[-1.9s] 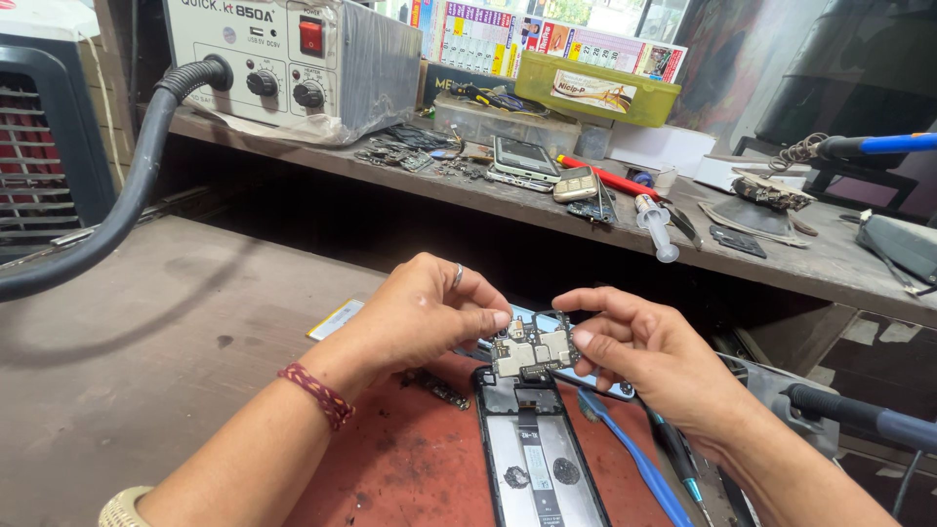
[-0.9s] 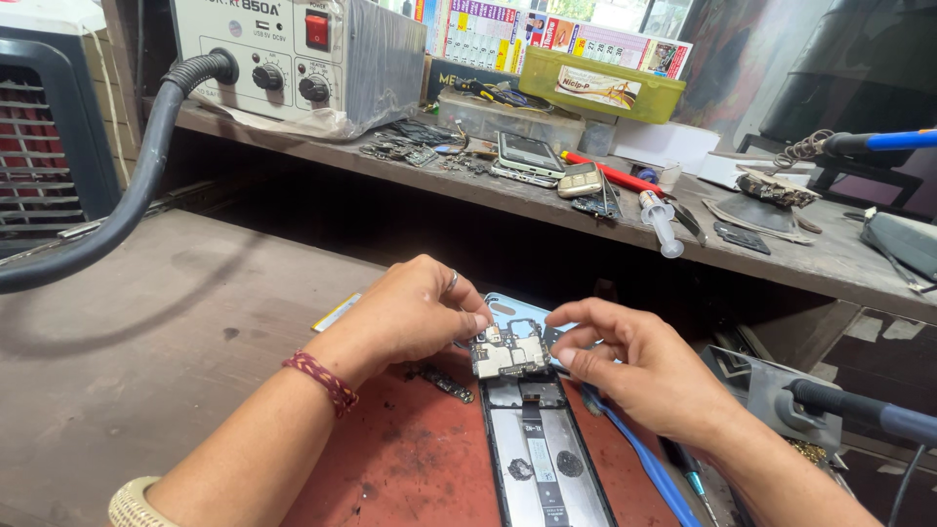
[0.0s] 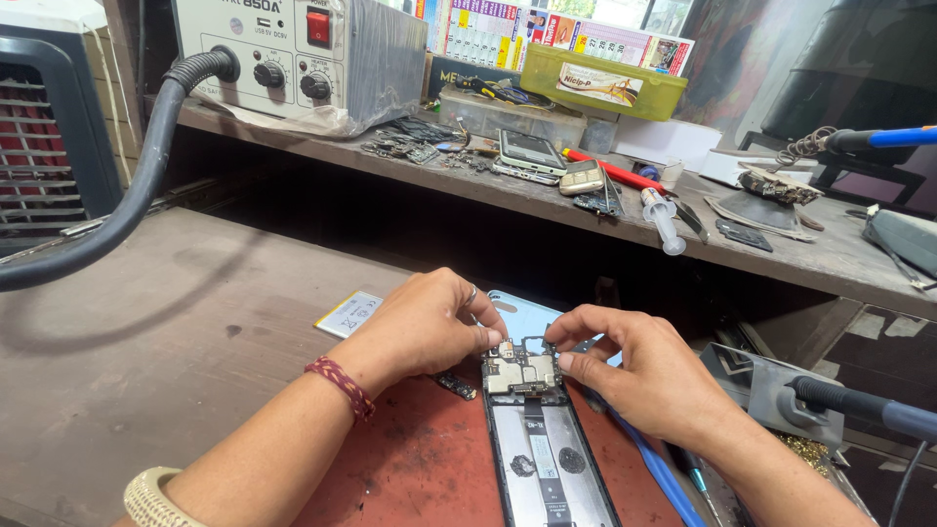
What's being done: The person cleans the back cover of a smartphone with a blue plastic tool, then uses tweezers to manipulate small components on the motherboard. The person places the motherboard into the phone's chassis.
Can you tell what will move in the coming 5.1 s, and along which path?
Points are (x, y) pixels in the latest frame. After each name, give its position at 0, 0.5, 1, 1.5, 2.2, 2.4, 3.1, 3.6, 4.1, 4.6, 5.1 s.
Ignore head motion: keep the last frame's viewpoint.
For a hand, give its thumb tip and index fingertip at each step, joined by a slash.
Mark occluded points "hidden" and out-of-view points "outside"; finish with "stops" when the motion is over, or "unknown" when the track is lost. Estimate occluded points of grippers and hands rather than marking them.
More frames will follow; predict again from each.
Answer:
phone motherboard: (520, 370) (523, 380) (526, 380) (525, 383) (529, 382) (529, 382) (519, 409) (527, 422) stops
black open phone chassis: (542, 448) (542, 448) (542, 448) (542, 448) (542, 448) (541, 450) (553, 471) (564, 486) stops
left hand: (499, 338)/(498, 333) (499, 350)/(501, 338) (501, 348)/(501, 340) (500, 358)/(498, 350) (512, 389)/(498, 344) (509, 388)/(492, 349) (517, 381)/(475, 376) (518, 404)/(495, 394) (513, 427)/(496, 398) stops
right hand: (555, 360)/(551, 337) (560, 369)/(551, 334) (554, 370)/(549, 339) (550, 378)/(545, 345) (546, 388)/(539, 351) (541, 387)/(536, 352) (548, 389)/(540, 355) (547, 414)/(541, 378) (539, 414)/(541, 378) (545, 411)/(545, 381) (559, 411)/(546, 384)

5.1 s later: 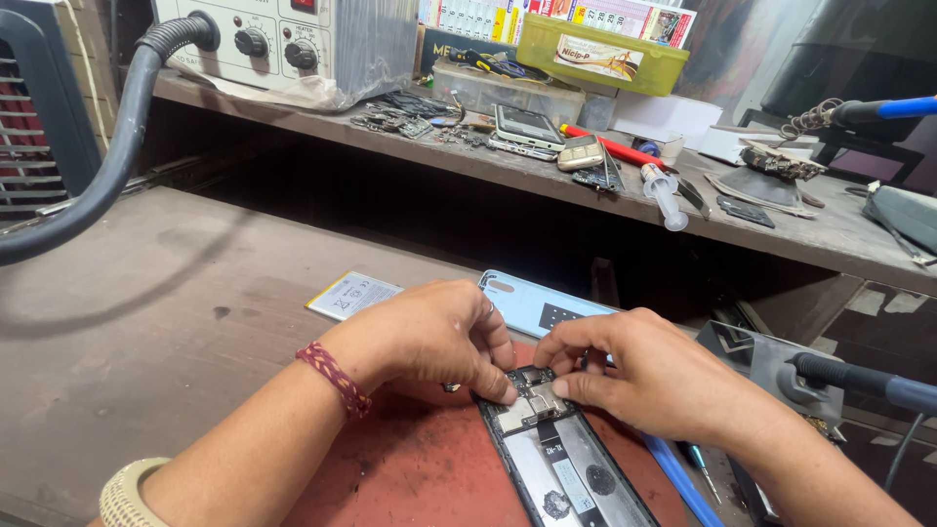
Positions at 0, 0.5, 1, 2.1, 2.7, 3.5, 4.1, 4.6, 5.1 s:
black metal tweezers: hidden hidden hidden hidden hidden hidden hidden (520, 278) (494, 305)
left hand: (507, 405)/(498, 378) (511, 402)/(500, 378) (508, 414)/(497, 378) (522, 316)/(491, 320) (515, 302)/(497, 314) (526, 309)/(525, 312) (534, 318)/(537, 318) (511, 255)/(492, 238) (466, 199)/(482, 253)
right hand: (558, 393)/(544, 366) (555, 384)/(542, 361) (556, 401)/(537, 357) (569, 360)/(554, 340) (592, 342)/(570, 326) (683, 357)/(672, 351) (681, 363)/(672, 346) (549, 309)/(540, 273) (488, 329)/(486, 329)

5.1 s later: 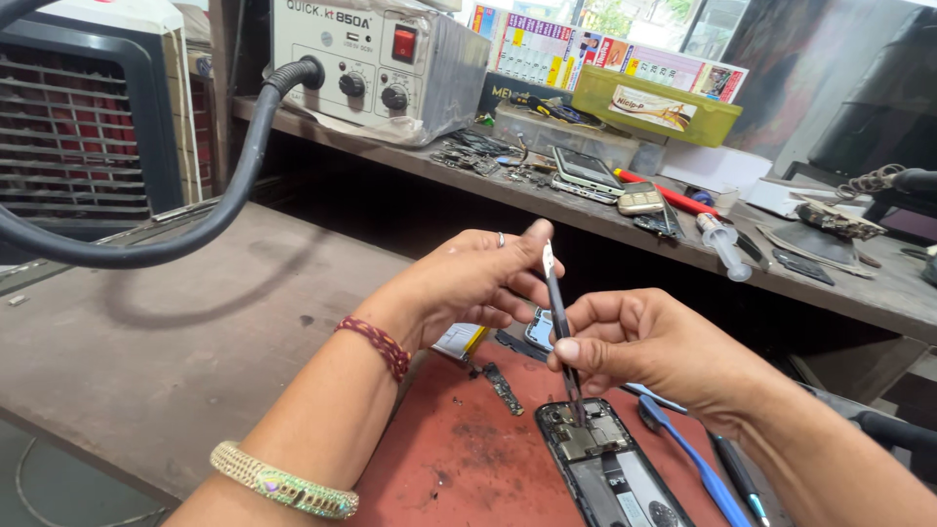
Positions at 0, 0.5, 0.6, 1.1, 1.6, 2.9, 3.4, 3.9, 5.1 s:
black metal tweezers: (562, 331) (534, 335) (531, 338) (535, 337) (620, 307) (683, 332) (683, 335) (683, 336) (675, 337)
left hand: (543, 231)/(551, 281) (528, 264)/(535, 273) (533, 263)/(537, 275) (537, 265)/(540, 278) (555, 284)/(558, 298) (615, 335)/(608, 348) (608, 371)/(588, 380) (588, 380)/(587, 379) (582, 379)/(577, 376)
right hand: (558, 352)/(553, 353) (517, 359)/(512, 335) (511, 361)/(506, 342) (516, 358)/(514, 344) (595, 331)/(600, 320) (657, 351)/(660, 344) (656, 353)/(661, 347) (657, 352)/(661, 344) (648, 354)/(653, 351)

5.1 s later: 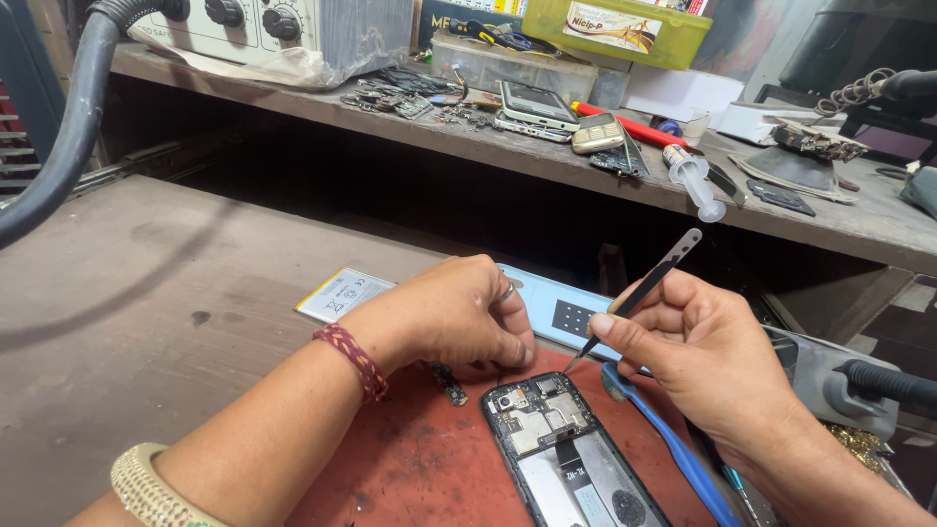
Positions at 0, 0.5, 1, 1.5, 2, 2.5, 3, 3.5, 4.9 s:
left hand: (526, 360)/(522, 357) (524, 375)/(529, 368) (517, 376)/(519, 372) (510, 371)/(512, 371) (512, 373)/(517, 374) (511, 373)/(522, 373) (515, 371)/(520, 374) (523, 384)/(530, 383) (502, 378)/(509, 376)

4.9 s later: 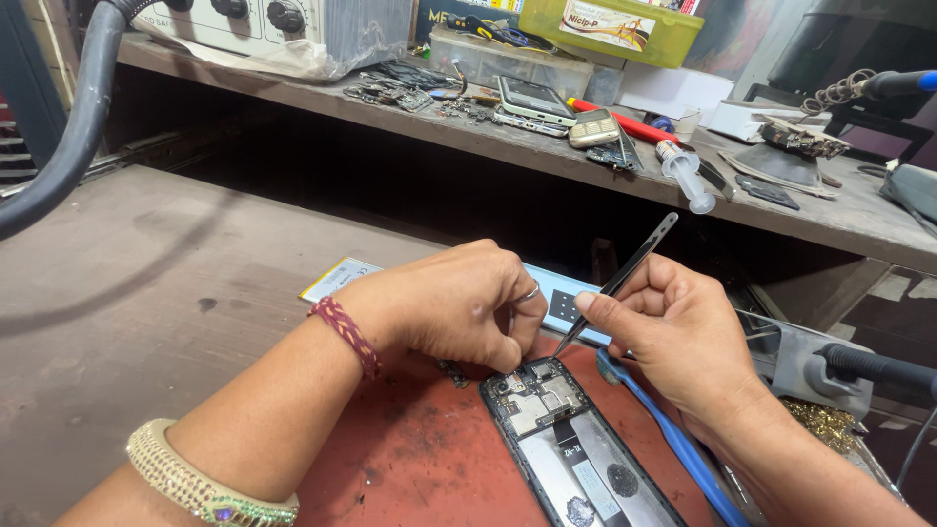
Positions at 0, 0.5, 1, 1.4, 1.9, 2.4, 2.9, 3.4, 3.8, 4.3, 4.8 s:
left hand: (500, 362)/(506, 359) (515, 361)/(506, 351) (515, 358)/(503, 352) (507, 361)/(501, 353) (509, 360)/(498, 352) (504, 347)/(495, 341) (536, 358)/(533, 345) (518, 341)/(523, 337) (515, 350)/(526, 352) (510, 354)/(524, 355) (509, 354)/(520, 357)

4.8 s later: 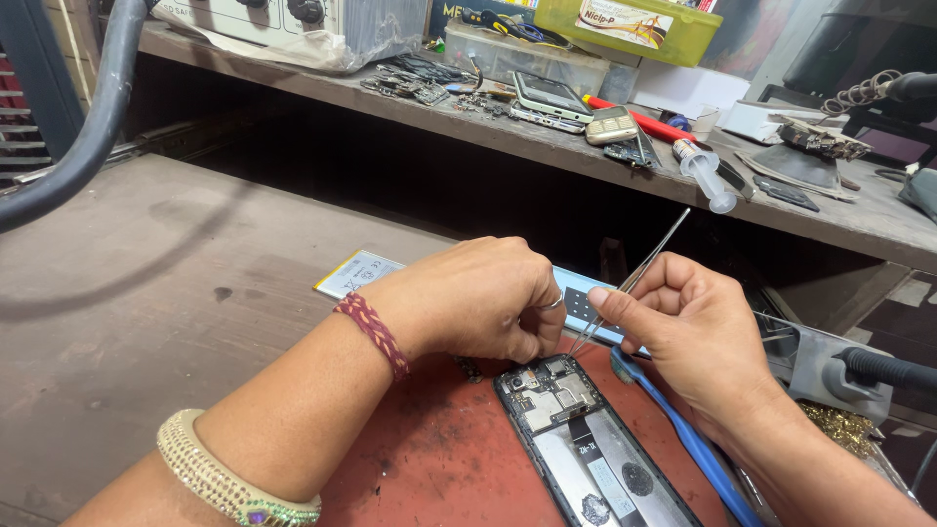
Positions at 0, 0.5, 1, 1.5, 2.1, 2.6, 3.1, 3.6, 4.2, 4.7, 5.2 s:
black metal tweezers: (628, 284) (642, 273) (643, 269) (638, 271) (641, 271) (634, 270) (635, 272) (626, 276) stops
left hand: (524, 349)/(536, 352) (520, 337)/(530, 343) (527, 330)/(540, 333) (528, 332)/(541, 339) (525, 333)/(534, 341) (526, 333)/(536, 341) (525, 330)/(537, 339) (527, 341)/(535, 347) stops
right hand: (599, 294)/(621, 305) (612, 291)/(631, 299) (618, 299)/(615, 288) (614, 297)/(610, 289) (614, 294)/(615, 292) (607, 295)/(609, 294) (608, 295)/(610, 295) (600, 299)/(607, 308) (599, 296)/(608, 308) (595, 298)/(607, 312) (592, 299)/(611, 315)

